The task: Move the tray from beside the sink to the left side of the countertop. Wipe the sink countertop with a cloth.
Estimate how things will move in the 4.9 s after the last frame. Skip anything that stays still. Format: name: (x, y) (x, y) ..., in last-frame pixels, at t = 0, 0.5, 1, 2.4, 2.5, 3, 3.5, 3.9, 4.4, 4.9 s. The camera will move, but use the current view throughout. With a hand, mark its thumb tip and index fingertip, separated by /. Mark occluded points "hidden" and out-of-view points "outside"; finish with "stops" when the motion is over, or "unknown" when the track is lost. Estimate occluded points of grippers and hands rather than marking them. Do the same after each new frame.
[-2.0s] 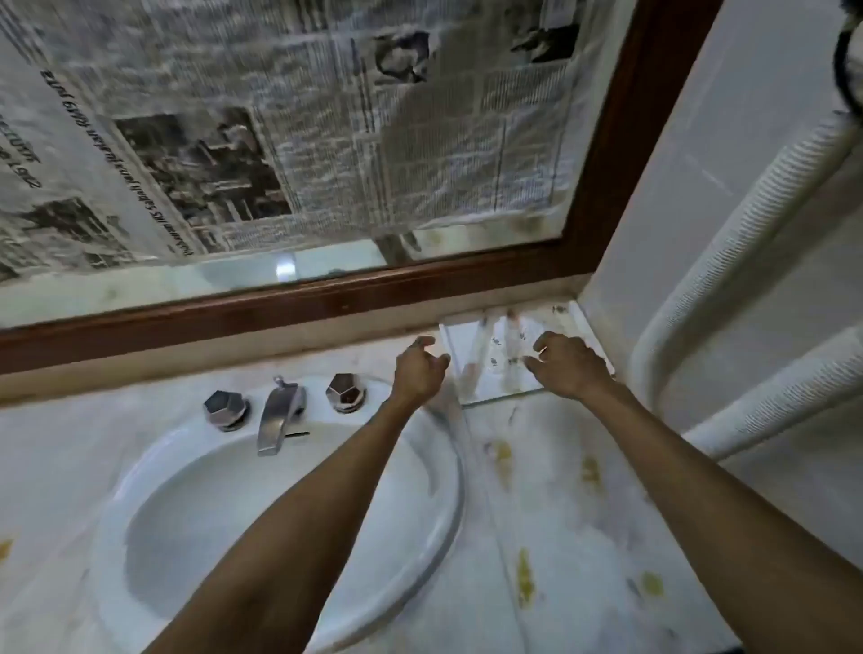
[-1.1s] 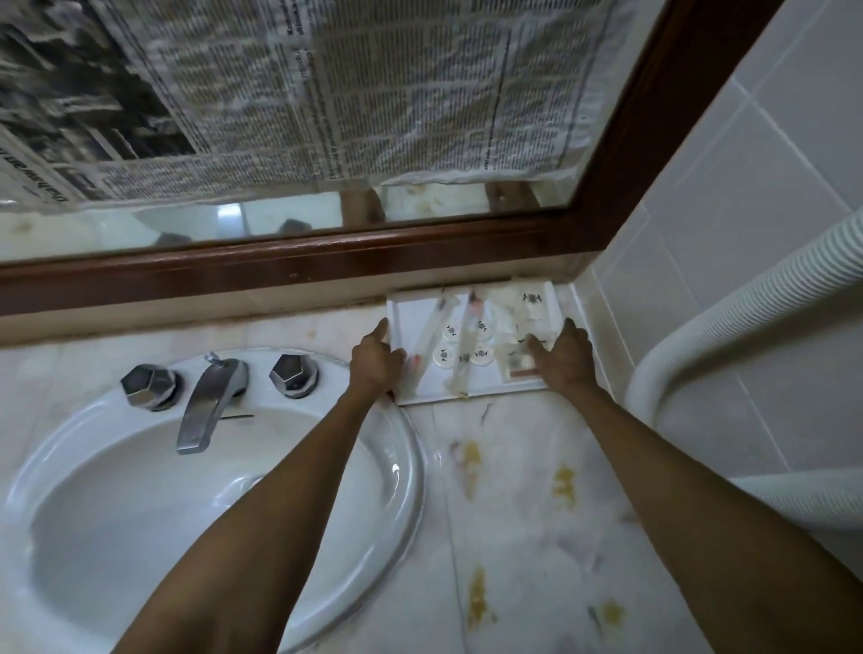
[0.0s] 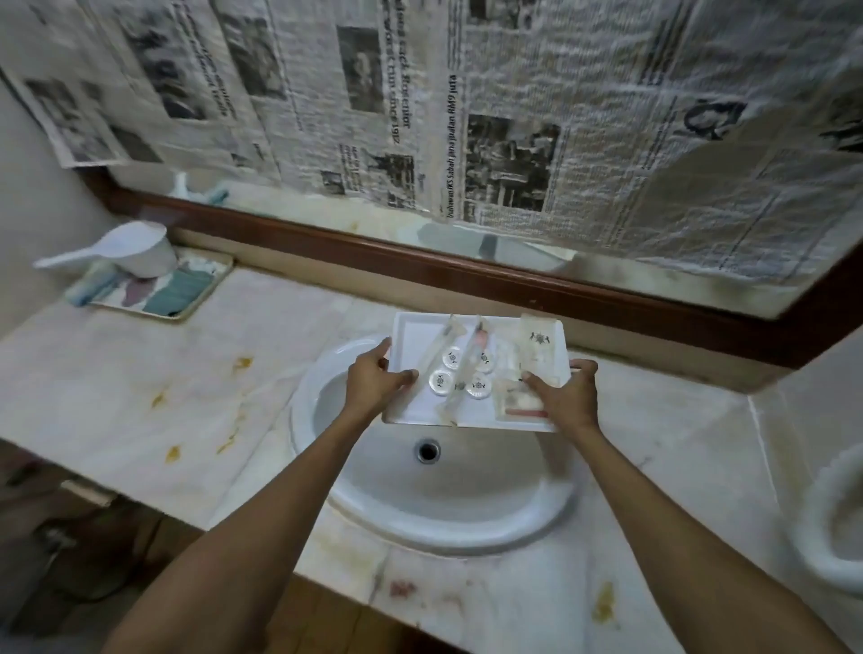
white tray of toiletries: (479, 372) (246, 391) (83, 390) (35, 374) (37, 373) (31, 364) stops
green cloth: (178, 291) (178, 291) (178, 291) (178, 291) (178, 291) (178, 291) (178, 291) (182, 289) (179, 273) (239, 278)
left hand: (416, 371)/(391, 339) (152, 410)/(132, 374) outside outside outside outside (66, 312)/(66, 306) (162, 287)/(157, 291) (175, 267)/(173, 258) (239, 280)/(243, 267)
right hand: (522, 376)/(567, 369) (282, 387)/(334, 369) (100, 372)/(157, 342) (62, 371)/(92, 319) (63, 367)/(91, 318) (61, 343)/(86, 316) (161, 289)/(172, 285) (198, 294)/(208, 295) (213, 292)/(225, 289) (293, 304)/(313, 296)

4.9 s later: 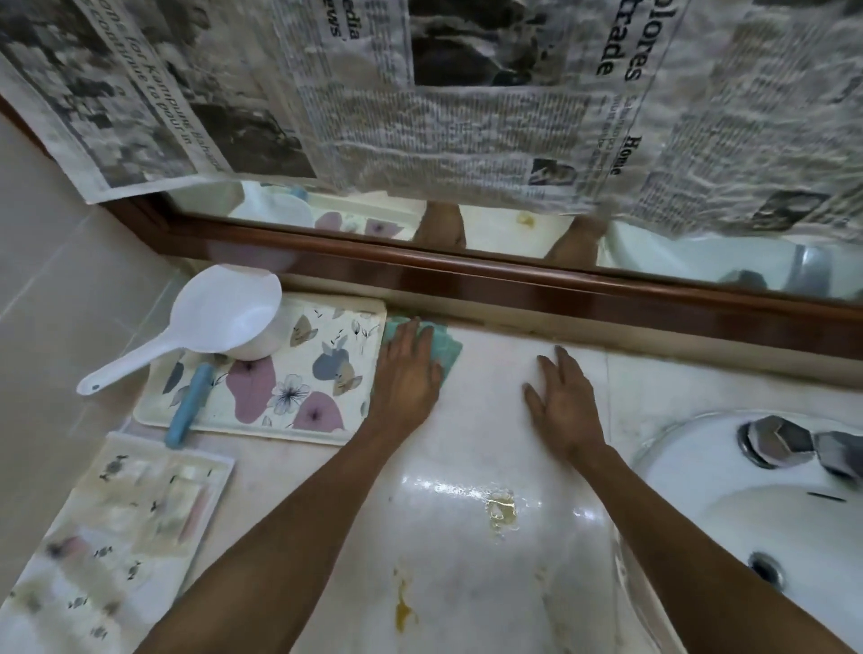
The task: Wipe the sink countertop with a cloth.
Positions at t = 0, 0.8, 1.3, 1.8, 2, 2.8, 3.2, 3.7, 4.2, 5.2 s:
green cloth: (423, 349) (461, 399) (515, 416) (555, 427) (538, 482) (512, 449) (449, 424) (342, 513) (255, 611) outside
left hand: (435, 359)/(424, 329) (485, 423)/(492, 383) (544, 441)/(550, 402) (592, 449)/(595, 411) (557, 521)/(582, 490) (548, 466)/(546, 423) (473, 447)/(484, 411) (361, 541)/(379, 498) (277, 645)/(297, 588) outside
right hand: (532, 386)/(547, 362) (554, 395)/(559, 363) (625, 416)/(635, 392) (667, 438)/(654, 424) (673, 434)/(660, 418) (652, 445)/(648, 436) (577, 459)/(595, 435) (476, 490)/(492, 459) (447, 528)/(463, 490) (472, 550)/(478, 509)

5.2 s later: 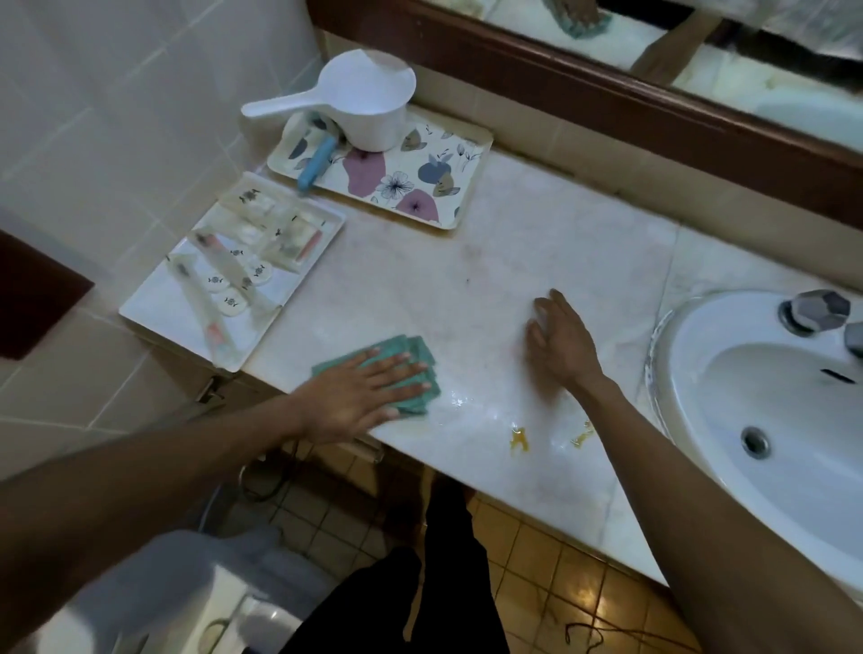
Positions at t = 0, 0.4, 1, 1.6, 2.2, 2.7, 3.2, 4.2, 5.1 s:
green cloth: (386, 376) (454, 386) (512, 411) (582, 429) (610, 474) (573, 444) (658, 532) outside (802, 623)
left hand: (395, 409)/(424, 379) (477, 421)/(492, 385) (538, 448)/(551, 414) (611, 465)/(622, 428) (640, 508)/(650, 465) (611, 450)/(594, 409) (679, 579)/(701, 542) outside outside/(824, 624)
right hand: (533, 322)/(542, 301) (549, 354)/(556, 328) (691, 408)/(700, 402) (713, 430)/(701, 430) (720, 440)/(700, 435) (782, 512)/(758, 504) (809, 538)/(789, 527) outside outside

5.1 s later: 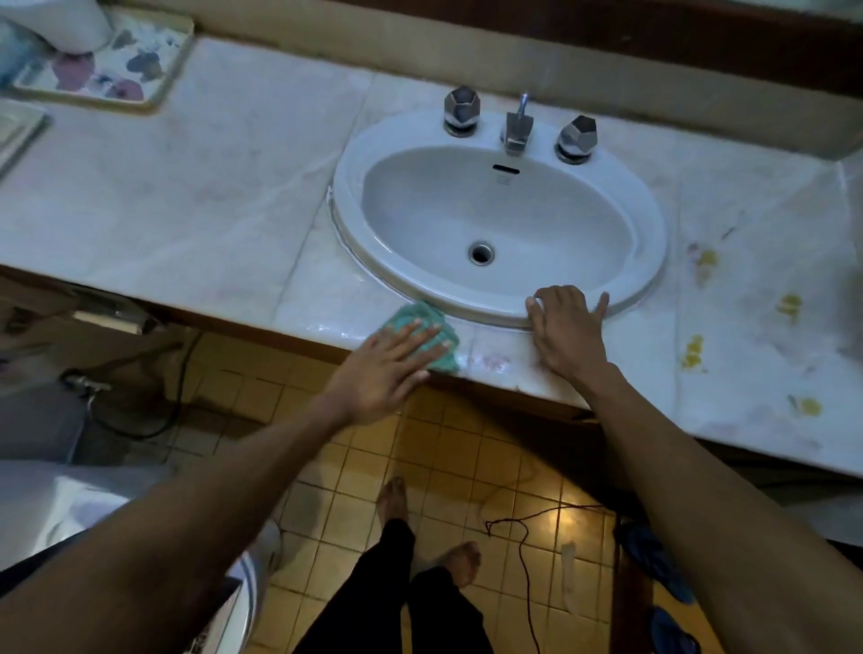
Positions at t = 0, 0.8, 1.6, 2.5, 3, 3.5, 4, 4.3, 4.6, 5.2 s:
green cloth: (419, 340) (282, 243) (438, 334) (686, 331) (676, 341) (703, 345) (750, 349) (764, 366) (805, 402) (804, 399)
left hand: (424, 371)/(441, 339) (301, 257)/(297, 231) (475, 345)/(445, 320) (713, 355)/(709, 319) (695, 369)/(695, 332) (724, 376)/(723, 338) (780, 373)/(772, 331) (764, 392)/(783, 364) (809, 438)/(828, 408) (800, 428)/(824, 406)
right hand: (538, 305)/(540, 304) (400, 267)/(417, 271) (569, 315)/(566, 300) (742, 379)/(747, 350) (745, 379)/(748, 348) (796, 380)/(787, 356) (862, 438)/outside outside (857, 437)/outside (851, 435)/outside

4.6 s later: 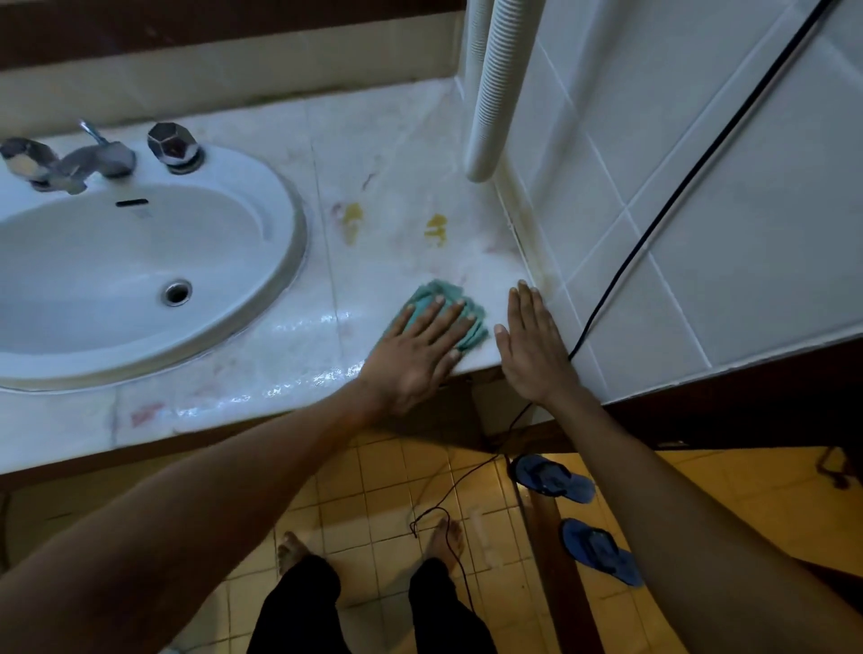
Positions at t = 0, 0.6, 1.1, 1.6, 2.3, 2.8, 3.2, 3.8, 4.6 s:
green cloth: (440, 317) (437, 315) (423, 289) (350, 255) (391, 179) (406, 209) (486, 240) (491, 232) (373, 204)
left hand: (452, 349)/(464, 312) (440, 344)/(461, 312) (435, 312)/(447, 279) (365, 276)/(369, 244) (406, 196)/(411, 169) (415, 229)/(427, 201) (496, 267)/(512, 240) (494, 254)/(511, 233) (385, 225)/(391, 197)
right hand: (500, 327)/(517, 289) (499, 326)/(516, 288) (500, 326)/(516, 288) (484, 272)/(502, 244) (481, 271)/(502, 244) (492, 286)/(508, 264) (492, 313)/(509, 286) (500, 325)/(515, 300) (437, 242)/(452, 219)

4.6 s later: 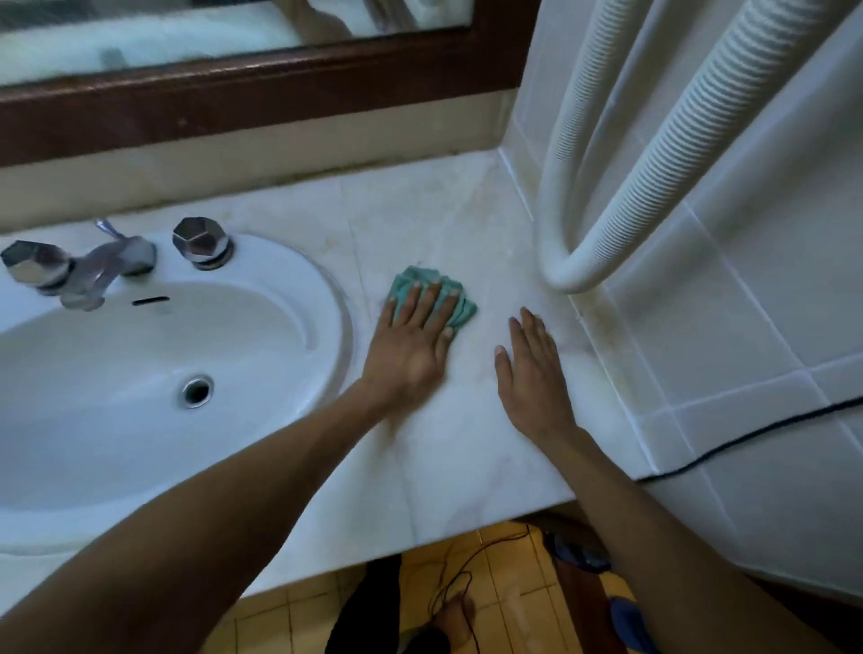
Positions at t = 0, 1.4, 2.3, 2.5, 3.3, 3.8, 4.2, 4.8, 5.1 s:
green cloth: (429, 302) (419, 189) (450, 190) (391, 188) (420, 311) (351, 475) (197, 565) outside outside
left hand: (445, 327)/(447, 292) (441, 204)/(447, 180) (467, 209)/(483, 189) (404, 206)/(418, 184) (453, 324)/(441, 288) (375, 510)/(391, 457) (219, 594)/(237, 533) outside outside
right hand: (505, 348)/(519, 317) (484, 243)/(503, 224) (493, 242)/(506, 226) (492, 249)/(507, 231) (541, 372)/(541, 350) (458, 421)/(467, 388) (210, 481)/(214, 458) outside outside

